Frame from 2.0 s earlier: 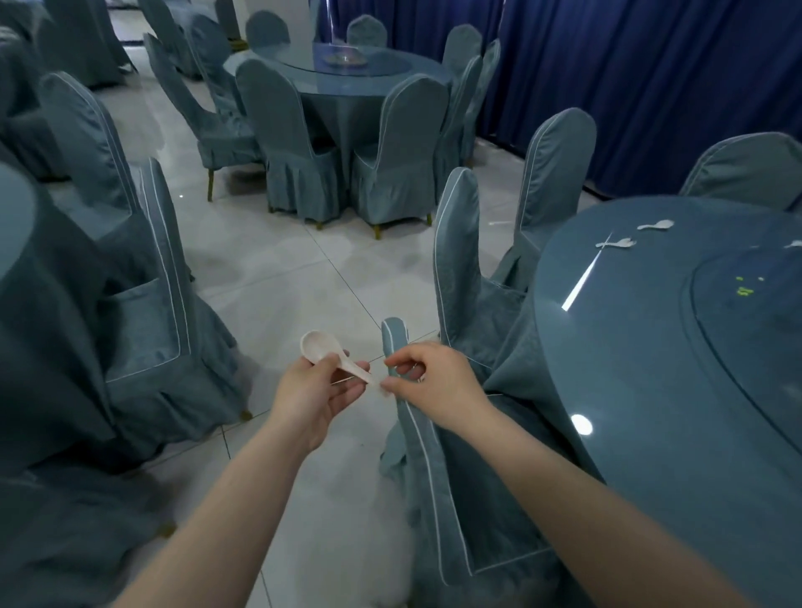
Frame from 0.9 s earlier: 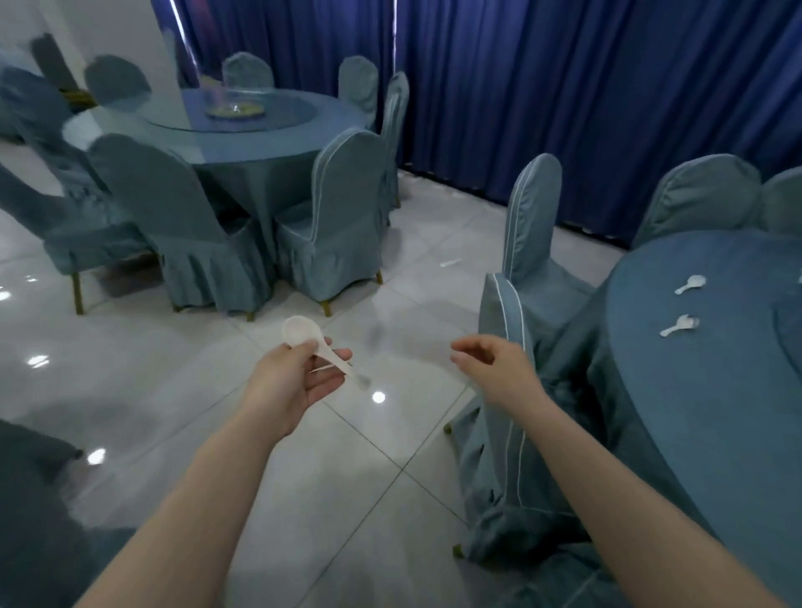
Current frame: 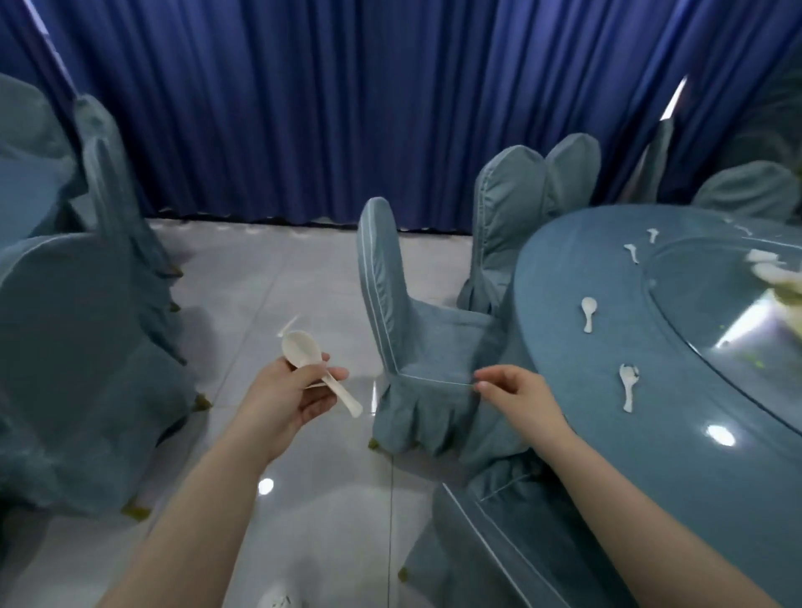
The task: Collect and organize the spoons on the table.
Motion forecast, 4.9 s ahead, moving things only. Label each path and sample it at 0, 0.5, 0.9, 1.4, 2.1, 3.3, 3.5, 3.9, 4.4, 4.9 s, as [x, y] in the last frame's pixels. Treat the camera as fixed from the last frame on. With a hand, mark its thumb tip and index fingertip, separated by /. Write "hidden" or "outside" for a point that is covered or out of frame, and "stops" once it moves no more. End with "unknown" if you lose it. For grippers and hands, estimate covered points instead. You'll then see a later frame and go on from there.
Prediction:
stack of white spoons: [318, 369] [396, 261] [458, 240] [491, 236] [487, 236] [371, 176] [344, 167] [336, 158] [395, 123] [474, 112]
white spoon with dark residue: [628, 385] [628, 385] [629, 380] [597, 369] [594, 322] [376, 180] [348, 170] [339, 163] [397, 128] [480, 122]
left hand: [323, 365]/[326, 358] [397, 258]/[404, 259] [457, 240]/[465, 238] [490, 235]/[497, 236] [486, 235]/[493, 236] [371, 173]/[378, 176] [343, 164]/[349, 165] [333, 154]/[339, 157] [393, 118]/[399, 122] [474, 107]/[479, 112]
right hand: [477, 386]/[474, 378] [528, 371]/[528, 365] [597, 381]/[617, 379] [590, 373]/[587, 369] [591, 322]/[593, 321] [372, 181]/[372, 176] [344, 173]/[345, 166] [356, 159]/[353, 149] [433, 148]/[432, 142] [499, 145]/[500, 137]

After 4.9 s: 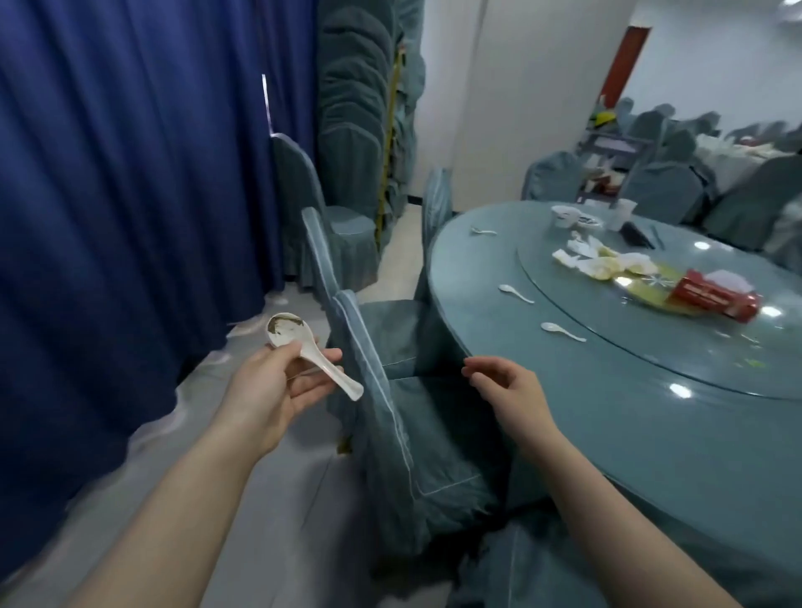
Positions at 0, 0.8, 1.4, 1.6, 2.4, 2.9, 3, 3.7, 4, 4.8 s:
stack of white spoons: [309, 352] [448, 259] [442, 269] [440, 268] [407, 254] [293, 295] [263, 299] [150, 272] [153, 218] [267, 152]
white spoon with dark residue: [308, 349] [447, 257] [441, 267] [438, 266] [405, 253] hidden hidden hidden hidden hidden
white ceramic spoon: [561, 331] [558, 330] [509, 290] [505, 297] [436, 249] [290, 298] [260, 301] hidden hidden hidden
white ceramic spoon: [515, 293] [515, 293] [509, 291] [506, 297] [438, 249] hidden hidden hidden hidden hidden
left hand: [299, 342]/[316, 340] [444, 254]/[453, 255] [438, 264]/[444, 266] [435, 263]/[441, 264] [407, 262]/[408, 253] [292, 291]/[305, 285] [257, 293]/[273, 289] [137, 260]/[154, 264] [150, 205]/[162, 212] [274, 145]/[276, 148]
right hand: [471, 380]/[464, 366] [562, 329]/[558, 317] [515, 284]/[513, 279] [510, 293]/[507, 287] [446, 244]/[446, 239] [294, 288]/[294, 285] [258, 289]/[260, 287] [233, 237]/[227, 236] [251, 192]/[246, 190] [329, 170]/[329, 170]

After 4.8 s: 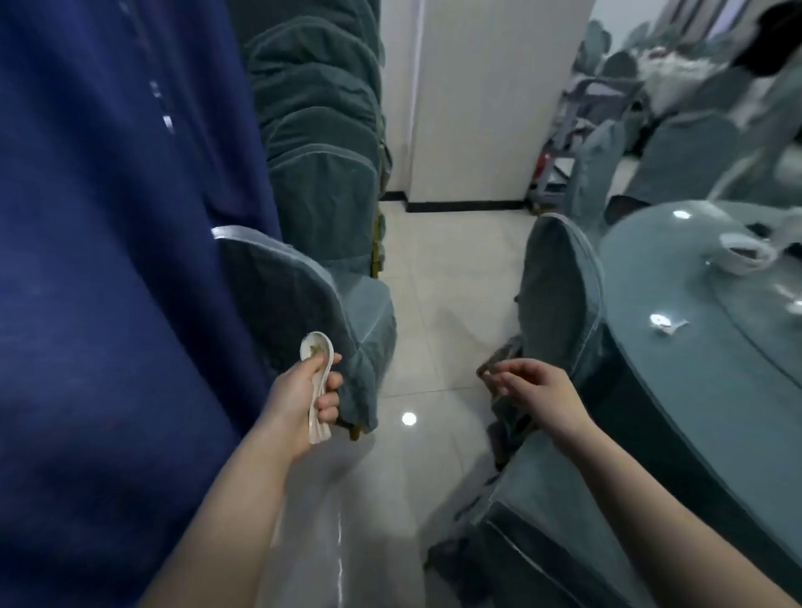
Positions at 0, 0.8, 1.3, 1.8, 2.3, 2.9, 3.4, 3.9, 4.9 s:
stack of white spoons: [318, 384] [459, 206] [510, 184] [574, 181] [583, 173] [561, 129] [582, 123] [634, 125] [757, 197]
white spoon with green residue: [672, 327] [672, 327] [672, 327] [676, 329] [637, 247] [572, 160] [590, 145] hidden hidden
left hand: [326, 351]/[340, 361] [471, 199]/[478, 205] [525, 184]/[527, 191] [584, 181]/[586, 188] [586, 173]/[593, 185] [576, 144]/[573, 151] [588, 138]/[592, 139] [628, 143]/[634, 148] [715, 199]/[721, 203]
right hand: [498, 376]/[493, 370] [596, 299]/[593, 293] [632, 309]/[632, 305] [667, 332]/[657, 340] [654, 245]/[650, 240] [578, 146]/[580, 142] [591, 136]/[593, 137] [650, 149]/[650, 151] [781, 227]/[781, 229]

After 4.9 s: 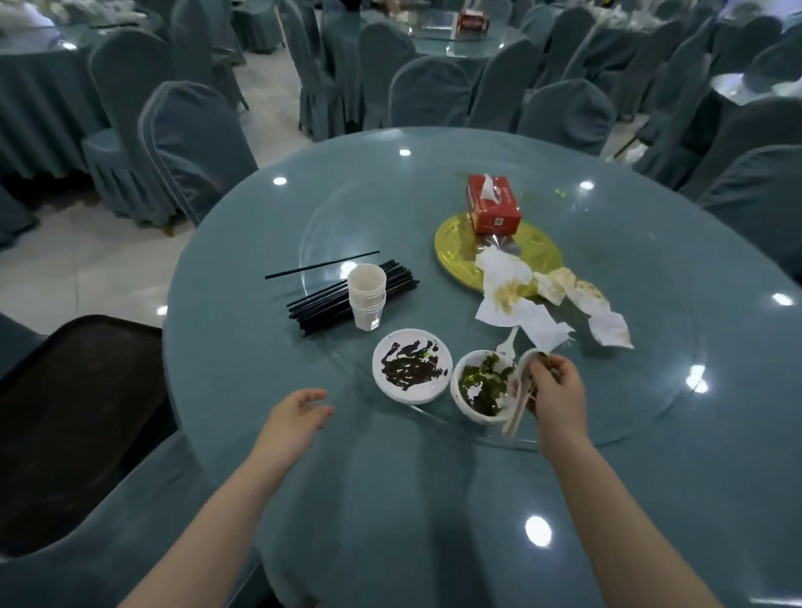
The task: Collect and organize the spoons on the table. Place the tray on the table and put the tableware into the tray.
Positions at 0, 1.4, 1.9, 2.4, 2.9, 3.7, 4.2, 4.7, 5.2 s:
stack of white spoons: [521, 390] [505, 346] [527, 368] [527, 368] [527, 368] hidden hidden hidden hidden
left hand: [322, 407]/[326, 394] [368, 411]/[356, 364] [367, 406]/[352, 368] [338, 388]/[322, 353] outside unknown
right hand: [531, 358]/[532, 359] [501, 353]/[500, 349] [505, 354]/[508, 339] [475, 344]/[472, 323] [183, 475]/[172, 441] unknown

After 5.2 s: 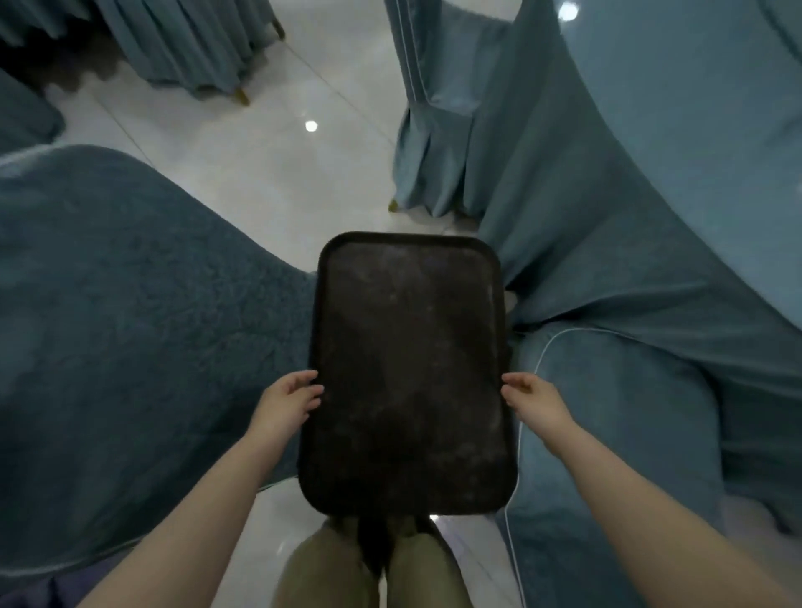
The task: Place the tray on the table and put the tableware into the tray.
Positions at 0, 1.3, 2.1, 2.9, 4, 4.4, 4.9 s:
dark brown tray: [409, 372] [401, 356] [503, 186] [564, 152] [598, 72] [608, 53] [614, 47]
left hand: [315, 386]/[316, 371] [296, 311]/[292, 289] [366, 105]/[363, 84] [450, 100]/[446, 80] [483, 83]/[460, 62] [504, 84]/[485, 58] [528, 75]/[516, 52]
right hand: [503, 390]/[501, 379] [507, 367]/[508, 344] [672, 157]/[679, 151] [666, 238]/[669, 182] [642, 199]/[647, 152] [646, 177]/[652, 134] [656, 175]/[659, 146]

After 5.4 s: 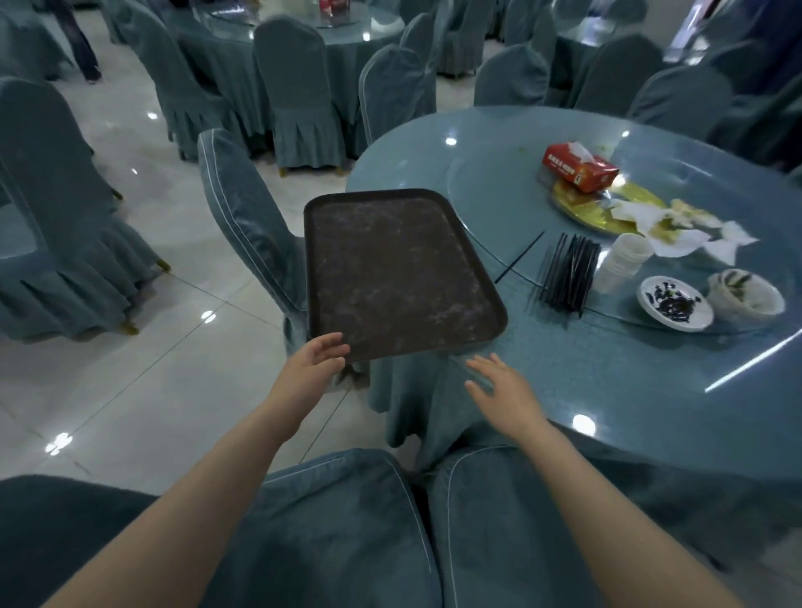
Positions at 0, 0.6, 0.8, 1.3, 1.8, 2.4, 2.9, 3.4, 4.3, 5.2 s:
bundle of black chopsticks: [570, 272] [570, 272] [570, 272] [570, 272] [570, 272] [570, 272] [570, 272] [570, 272] [570, 272] [545, 267]
single black chopstick: [519, 257] [519, 257] [519, 257] [519, 257] [519, 257] [519, 257] [519, 257] [519, 257] [519, 257] [529, 243]
left hand: [339, 357]/[342, 335] outside/[2, 511] outside outside outside [17, 119]/[30, 102] [218, 143]/[228, 137] [398, 197]/[410, 191] [490, 250]/[498, 231] [476, 227]/[485, 220]
right hand: [466, 380]/[466, 357] [227, 460]/[206, 449] [83, 494]/[65, 476] outside outside [136, 176]/[134, 163] [274, 221]/[280, 211] [462, 271]/[476, 272] [531, 293]/[570, 269] [544, 290]/[563, 273]

